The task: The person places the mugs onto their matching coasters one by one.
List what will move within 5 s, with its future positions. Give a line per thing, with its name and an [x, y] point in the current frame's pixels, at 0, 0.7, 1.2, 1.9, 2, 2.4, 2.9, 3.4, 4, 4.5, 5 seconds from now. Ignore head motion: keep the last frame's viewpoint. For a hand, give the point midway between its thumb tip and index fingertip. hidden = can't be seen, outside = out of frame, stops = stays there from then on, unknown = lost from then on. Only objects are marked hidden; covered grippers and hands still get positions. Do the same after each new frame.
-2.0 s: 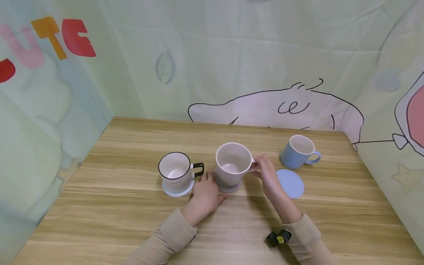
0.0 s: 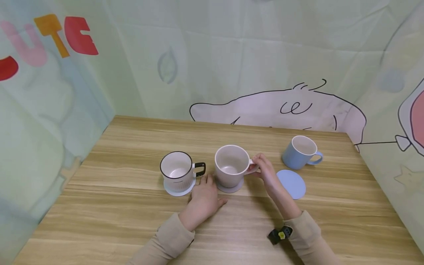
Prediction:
left hand: [212, 189] [212, 190] [213, 191] [218, 193] [219, 194] [224, 197] [233, 198] [241, 195] [248, 190] [254, 187] [258, 184]
right hand: [245, 160] [243, 159] [251, 158] [260, 160] [262, 160] [268, 159] [274, 159] [279, 162] [288, 162] [294, 160] [303, 158]

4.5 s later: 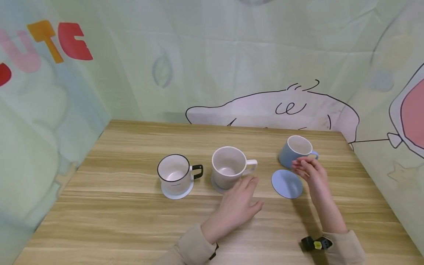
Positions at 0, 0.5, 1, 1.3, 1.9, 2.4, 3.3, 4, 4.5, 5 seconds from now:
left hand: [251, 188] [256, 185] [258, 183] [260, 182] [267, 183] [271, 182] stops
right hand: [290, 160] [299, 158] [306, 156] [307, 154] [308, 152] [311, 150] [314, 146] [305, 147] [302, 149] [302, 150]

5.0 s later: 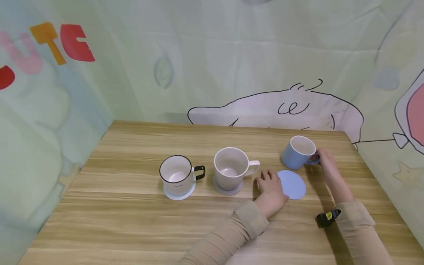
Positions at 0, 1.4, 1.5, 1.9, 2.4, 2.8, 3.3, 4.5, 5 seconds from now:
blue mug: [299, 152] [300, 154] [300, 154] [301, 155] [302, 155] [302, 157] [302, 160] [299, 168] [300, 171]

